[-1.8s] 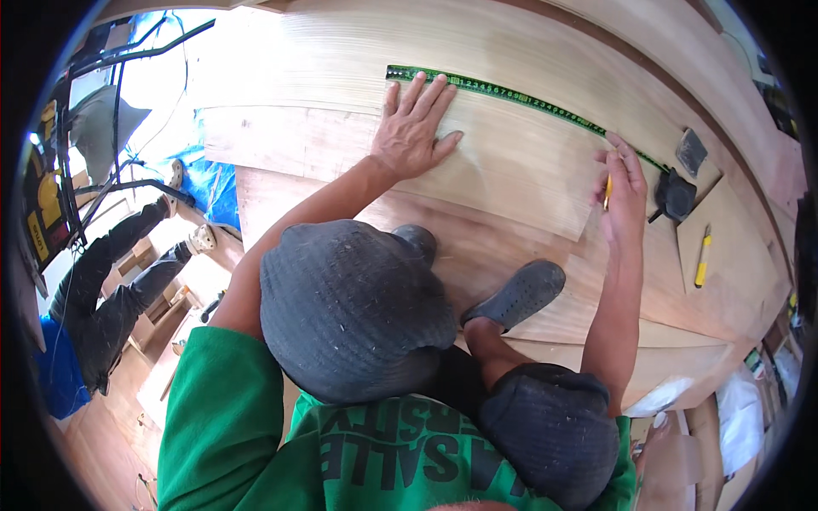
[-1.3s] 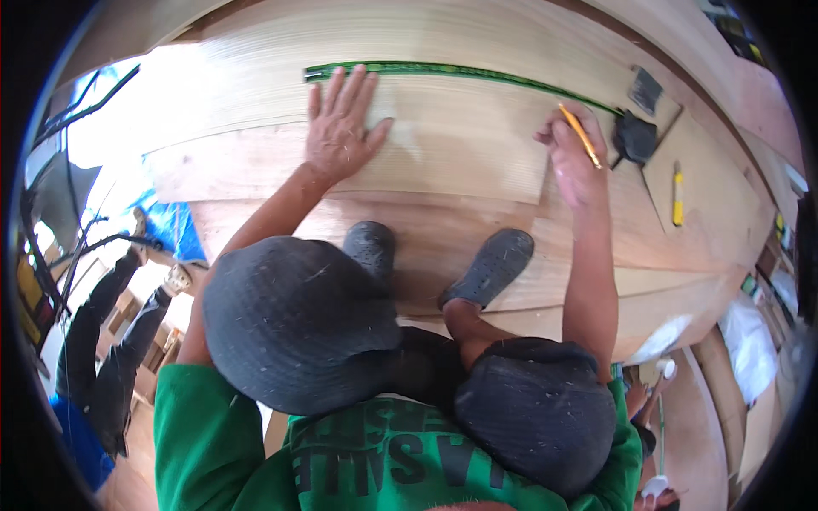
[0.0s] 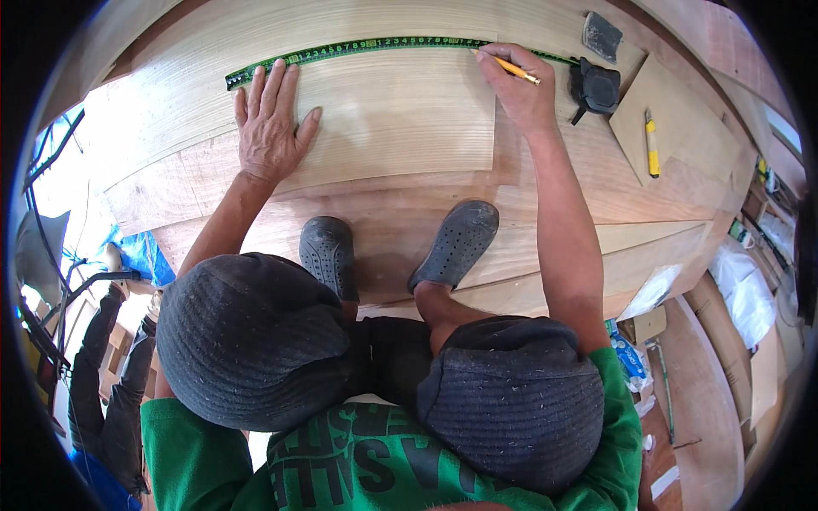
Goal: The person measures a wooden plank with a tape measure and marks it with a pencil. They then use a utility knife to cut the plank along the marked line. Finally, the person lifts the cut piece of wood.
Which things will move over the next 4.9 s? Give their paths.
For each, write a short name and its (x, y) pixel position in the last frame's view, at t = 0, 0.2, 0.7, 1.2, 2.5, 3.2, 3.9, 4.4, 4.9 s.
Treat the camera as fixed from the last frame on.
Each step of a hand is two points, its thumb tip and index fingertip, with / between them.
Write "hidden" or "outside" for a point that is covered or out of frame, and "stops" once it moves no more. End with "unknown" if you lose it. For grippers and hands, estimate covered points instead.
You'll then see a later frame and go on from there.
black tape measure with green blade: hidden hidden hidden (595, 88) (594, 129) (589, 163) (577, 144) (577, 128) (582, 121)
yellow pencil: (514, 69) (514, 69) (514, 68) (512, 69) (592, 127) (587, 170) (571, 148) (571, 123) (576, 123)
small rectangular plywood panel: hidden hidden hidden (371, 111) (364, 106) (364, 83) (363, 48) stops
right hand: (479, 58)/(482, 52) (480, 59)/(482, 52) (480, 57)/(482, 51) (478, 57)/(481, 52) (580, 121)/(578, 108) (573, 157)/(570, 143) (564, 144)/(563, 132) (565, 124)/(564, 112) (567, 120)/(563, 108)

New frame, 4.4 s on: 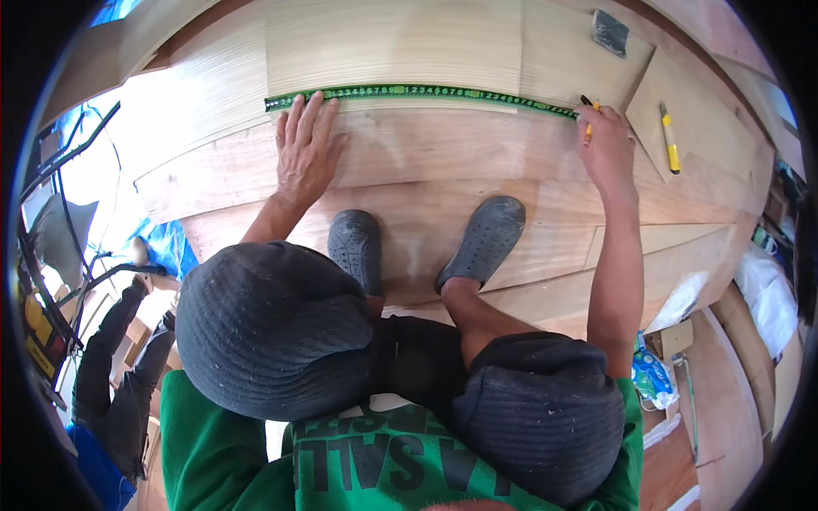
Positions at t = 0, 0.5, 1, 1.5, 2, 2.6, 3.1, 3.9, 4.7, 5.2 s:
yellow pencil: (592, 121) (597, 121) (591, 126) (540, 130) (532, 121) stops
right hand: (586, 122)/(585, 111) (587, 119)/(584, 108) (582, 124)/(586, 102) (518, 112)/(510, 99) (509, 106)/(509, 98) (503, 111)/(508, 106) stops

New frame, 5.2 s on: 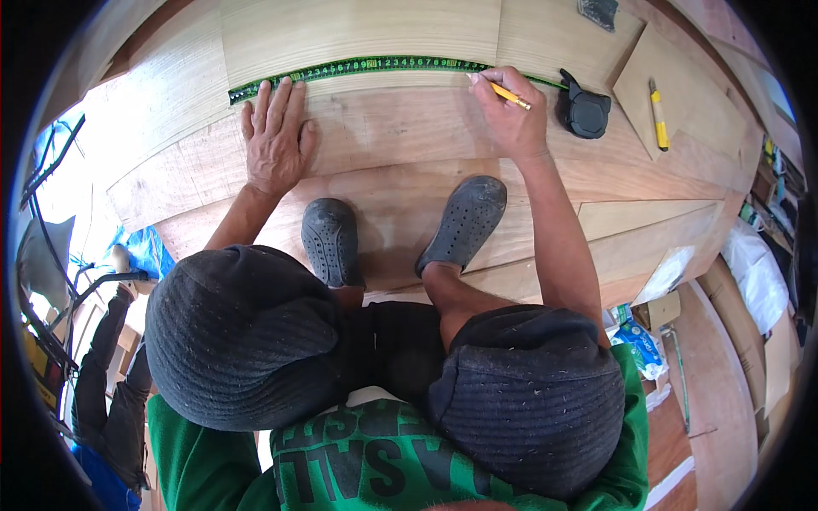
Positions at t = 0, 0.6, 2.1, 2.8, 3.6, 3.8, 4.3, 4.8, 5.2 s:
black tape measure with green blade: (583, 112) (586, 101) outside stops
yellow pencil: (505, 93) (582, 116) (608, 184) (644, 109) outside (533, 58) (583, 129) (647, 103) (587, 119)
small rectangular plywood panel: (363, 38) (360, 31) (315, 35) (209, 131) (238, 180) stops
long pale plywood sheet: (182, 92) (182, 92) (182, 92) (182, 92) (286, 29) (373, 7) (444, 6) outside (331, 23)
yellow utility knife: (658, 115) (658, 115) (658, 115) (648, 91) (671, 89) stops
left hand: (308, 122)/(302, 84) (305, 124)/(298, 87) (189, 118)/(193, 106) (235, 260)/(235, 252) (250, 279)/(251, 273) (229, 272)/(231, 266) (158, 136)/(165, 157) (165, 163)/(166, 163) (172, 136)/(181, 155)
right hand: (476, 79)/(482, 79) (547, 80)/(555, 70) (605, 161)/(625, 165) (636, 110)/(655, 87) (441, 56)/outside (503, 73)/(516, 37) (602, 99)/(604, 108) (656, 69)/(652, 79) (604, 82)/(596, 83)

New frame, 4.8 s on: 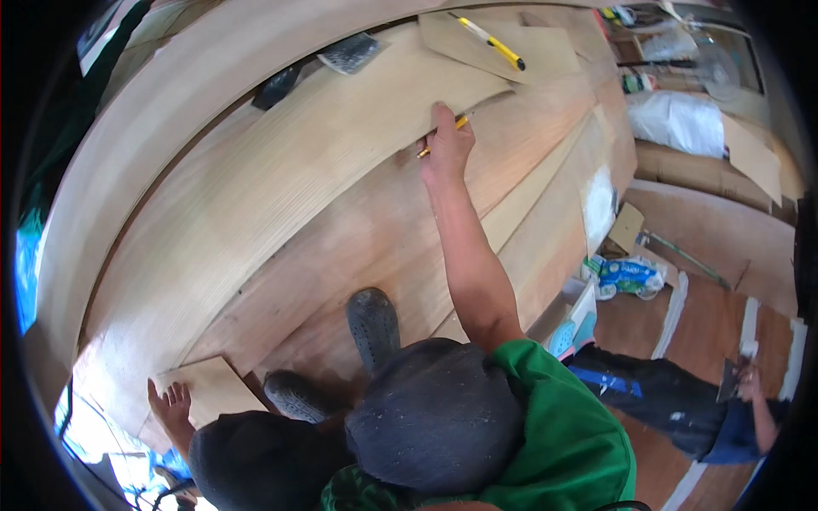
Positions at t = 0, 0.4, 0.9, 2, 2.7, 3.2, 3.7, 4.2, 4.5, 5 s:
yellow pencil: (444, 137) (417, 183) (429, 217) (213, 196) (210, 186) (218, 192) stops
small rectangular plywood panel: (211, 390) (211, 390) (211, 390) (211, 390) (211, 390) (211, 390) (253, 422) (273, 442) (283, 435) (296, 444)
long pale plywood sheet: (262, 192) (198, 262) (143, 293) stops
long grayish plywood strip: (543, 249) (543, 249) (543, 249) (543, 249) (543, 249) (363, 433) (377, 480) (364, 493) (348, 465) (346, 439)
left hand: (153, 391)/(153, 388) (147, 372)/(161, 381) (157, 374)/(147, 378) (345, 441)/(347, 449) (426, 368)/(438, 370) (425, 379)/(433, 367) (433, 436)/(444, 417) (399, 449)/(413, 431) (374, 432)/(392, 415) (367, 421)/(377, 408)
right hand: (429, 102)/(434, 112) (408, 142)/(405, 147) (390, 173)/(393, 175) (220, 190)/(209, 182) (217, 177)/(207, 170) (194, 327)/(177, 317) (196, 375)/(190, 367) (230, 385)/(228, 382) (252, 380)/(250, 377) (276, 385)/(270, 379)

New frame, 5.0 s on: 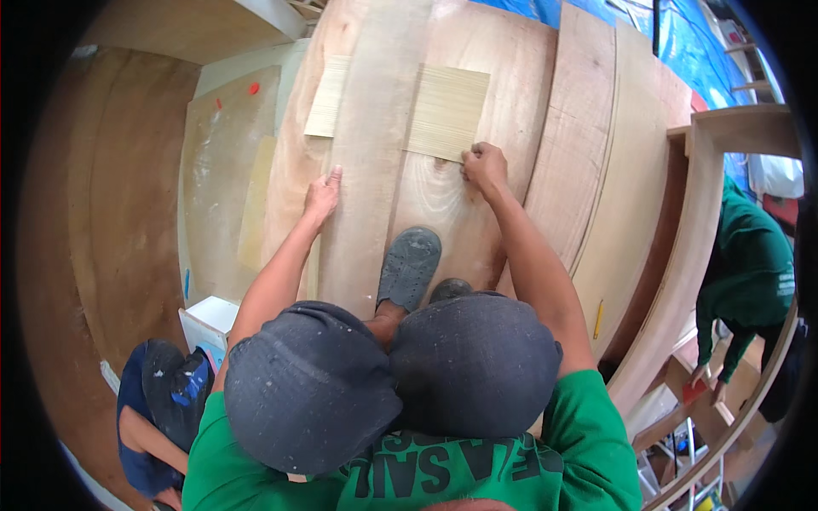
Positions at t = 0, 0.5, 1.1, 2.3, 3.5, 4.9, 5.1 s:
small rectangular plywood panel: (415, 109) (421, 116) (421, 116) (399, 104) (415, 114) (337, 93) (337, 93)
long grayish plywood strip: (368, 160) (369, 171) (369, 171) (319, 111) (363, 124) (381, 194) (389, 180)
left hand: (338, 173)/(329, 185) (338, 255)/(343, 240) (237, 311)/(250, 320) (333, 125)/(333, 106) (329, 129)/(324, 101) (368, 117)/(363, 91) (385, 115)/(377, 88)
right hand: (460, 156)/(464, 153) (530, 265)/(542, 239) (523, 277)/(530, 250) (321, 181)/(364, 136) (348, 245)/(375, 220) (376, 302)/(387, 310) (391, 299)/(406, 299)

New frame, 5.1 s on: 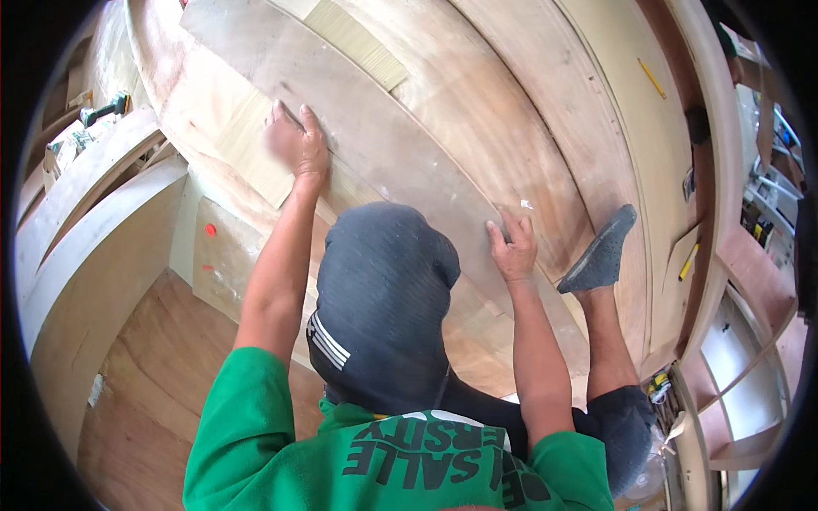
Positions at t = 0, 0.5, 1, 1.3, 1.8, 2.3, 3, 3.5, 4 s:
long grayish plywood strip: (377, 153) (384, 145) (371, 135) (367, 132) (369, 126) (364, 122) (374, 136) stops
right hand: (491, 228)/(502, 215) (487, 219)/(499, 208) (433, 254)/(464, 208) (440, 257)/(461, 205) (440, 259)/(463, 206) (439, 262)/(461, 210) stops

